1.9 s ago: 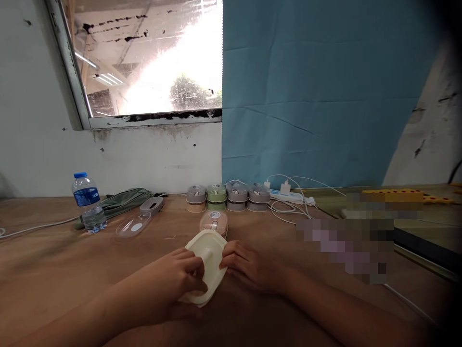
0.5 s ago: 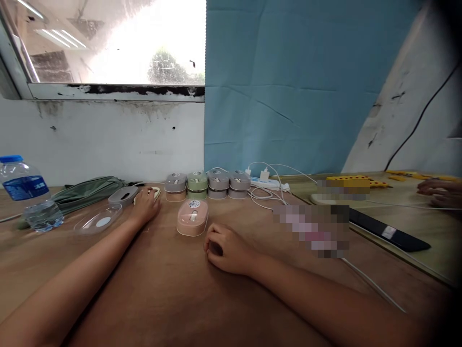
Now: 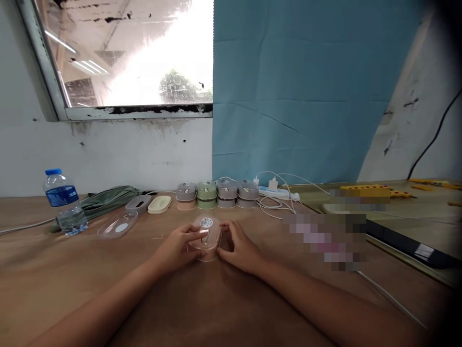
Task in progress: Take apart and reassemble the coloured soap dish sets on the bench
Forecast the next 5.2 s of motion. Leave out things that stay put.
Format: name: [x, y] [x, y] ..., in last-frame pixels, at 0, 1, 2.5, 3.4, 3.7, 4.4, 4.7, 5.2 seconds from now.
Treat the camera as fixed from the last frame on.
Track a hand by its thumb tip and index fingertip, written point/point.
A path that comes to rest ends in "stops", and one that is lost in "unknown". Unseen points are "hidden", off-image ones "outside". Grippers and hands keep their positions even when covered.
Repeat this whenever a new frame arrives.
clear soap dish lid: [205, 232] [179, 229] [118, 222] stops
pink slotted soap dish tray: [206, 240] [203, 248] [204, 248] [205, 234] [198, 232] [139, 188] [142, 193] [140, 194]
left hand: [202, 253]/[207, 233] [164, 226]/[170, 229] [128, 220]/[126, 218] [203, 238]/[207, 234] [194, 229]/[197, 227] [142, 195]/[142, 193] [143, 202]/[144, 202] [142, 202]/[144, 200]
right hand: [222, 250]/[219, 227] [217, 264]/[212, 231] [218, 258]/[212, 237] [223, 252]/[212, 235] [226, 244]/[220, 243] [227, 251]/[216, 249] [226, 248]/[216, 247] [225, 251]/[214, 250]

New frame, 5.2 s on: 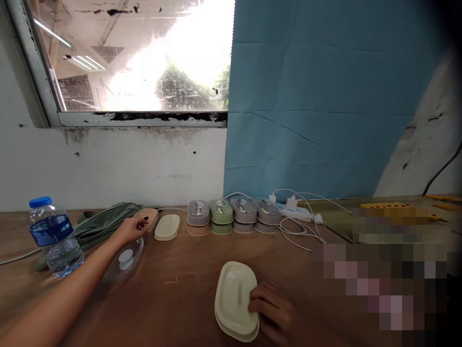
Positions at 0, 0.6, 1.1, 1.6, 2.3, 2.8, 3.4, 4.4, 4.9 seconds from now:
cream soap dish base: [238, 300] [223, 276] [219, 275] [213, 276] [170, 222] [170, 221] [167, 224] stops
clear soap dish lid: [199, 208] [199, 208] [199, 208] [199, 208] [199, 208] [199, 208] [200, 207] [225, 292] [224, 288]
grey slotted soap dish tray: [199, 214] [199, 214] [199, 214] [199, 214] [199, 214] [199, 214] [200, 213] [225, 302] [224, 298]
left hand: [149, 230]/[150, 225] [237, 328]/[240, 310] [227, 309]/[227, 300] [223, 311]/[219, 308] [176, 234]/[175, 232] [171, 234]/[170, 231] [209, 219]/[193, 202] [221, 334]/[221, 276] [152, 230]/[147, 224]
right hand: [263, 315]/[250, 315] [242, 298]/[231, 295] [240, 290]/[227, 287] [248, 292]/[228, 280] [247, 291]/[231, 280] [248, 293]/[233, 284] [248, 293]/[234, 283] [251, 311]/[231, 273] [251, 313]/[232, 274]

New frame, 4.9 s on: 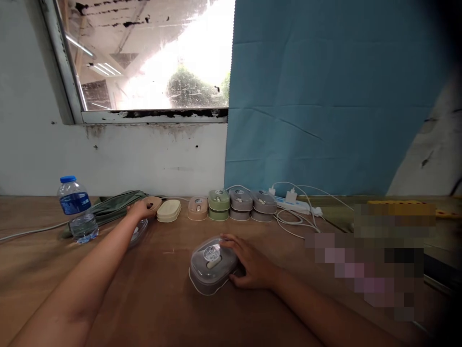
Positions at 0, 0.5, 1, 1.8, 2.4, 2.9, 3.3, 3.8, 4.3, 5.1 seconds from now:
clear soap dish lid: [213, 257] [214, 258] [213, 258] [214, 256] [212, 253] [191, 237] [188, 239] [134, 220] [130, 226] [132, 229]
left hand: [156, 211]/[152, 207] [154, 209]/[151, 208] [153, 210]/[149, 209] [197, 252]/[198, 230] [211, 284]/[209, 250] [183, 235]/[182, 226] [182, 251]/[186, 246] [146, 226]/[146, 221] [138, 230]/[136, 231] [197, 297]/[209, 274]
right hand: [235, 277]/[220, 245] [234, 278]/[220, 245] [234, 278]/[220, 245] [234, 278]/[223, 246] [229, 271]/[224, 232] [231, 285]/[223, 234] [231, 285]/[221, 240] [231, 285]/[220, 243] [231, 286]/[220, 243] [229, 280]/[219, 239]

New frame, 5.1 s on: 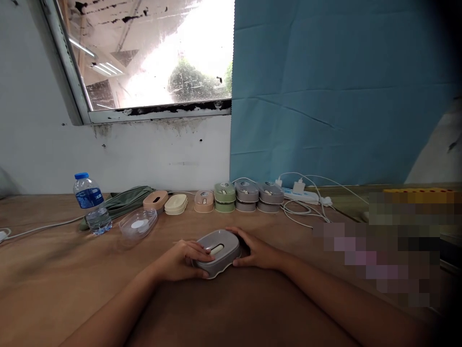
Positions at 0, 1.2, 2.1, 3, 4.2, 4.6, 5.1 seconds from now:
grey slotted soap dish tray: [217, 252] hidden [159, 194] stops
cream soap dish base: hidden [216, 257] [216, 258] [216, 257] [208, 238] [181, 193] [182, 199]

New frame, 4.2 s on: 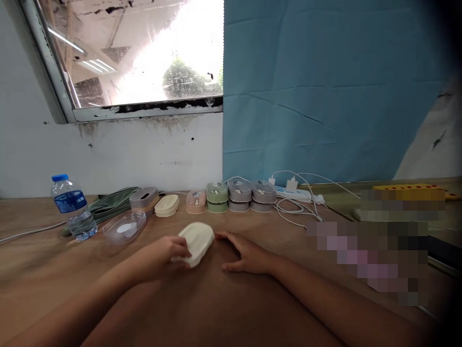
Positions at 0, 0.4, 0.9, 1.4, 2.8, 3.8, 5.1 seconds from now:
cream soap dish base: [195, 243] [171, 194] [172, 200] [166, 201] stops
clear soap dish lid: [196, 198] [196, 198] [196, 198] [196, 206] [184, 232] [127, 223] [125, 222]
pink slotted soap dish tray: [196, 202] [196, 202] [196, 202] [197, 212] [207, 257] [208, 258] [192, 231]
left hand: [188, 262]/[193, 260] [172, 201]/[172, 202] [175, 204]/[173, 198] [199, 224]/[198, 212] [187, 249]/[194, 248] [130, 232]/[132, 225] [190, 251]/[195, 234]
right hand: [226, 272]/[216, 235] [226, 271]/[217, 237] [225, 271]/[216, 237] [226, 269]/[218, 231] [225, 265]/[219, 227] [225, 266]/[218, 229] [226, 269]/[218, 225]

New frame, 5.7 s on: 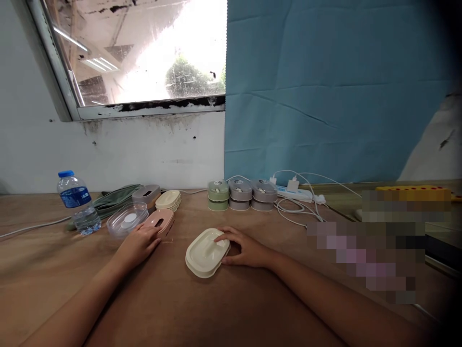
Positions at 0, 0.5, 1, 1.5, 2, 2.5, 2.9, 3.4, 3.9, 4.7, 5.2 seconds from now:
cream soap dish base: [207, 253] [210, 251] [187, 200] [172, 197] stops
clear soap dish lid: [218, 187] [218, 187] [218, 187] [218, 187] [218, 187] [216, 190] [205, 238] [205, 239] [190, 227] [144, 196] [127, 213]
green slotted soap dish: [218, 192] [218, 192] [218, 192] [218, 192] [218, 192] [216, 195] [205, 246] [205, 248] [211, 258] stops
left hand: [160, 238]/[165, 231] [202, 283]/[210, 269] [186, 214]/[187, 217] [169, 201]/[170, 203] [212, 198]/[205, 183] [222, 201]/[210, 185] [203, 272]/[201, 233] [203, 262]/[203, 237] [183, 230]/[179, 215] [146, 212]/[150, 207] [124, 223]/[128, 221]
right hand: [225, 265]/[216, 243] [225, 264]/[215, 242] [233, 227]/[230, 219] [237, 226]/[233, 236] [246, 220]/[243, 229] [246, 225]/[245, 228] [243, 226]/[245, 229] [236, 231]/[235, 230] [228, 249]/[225, 248] stops

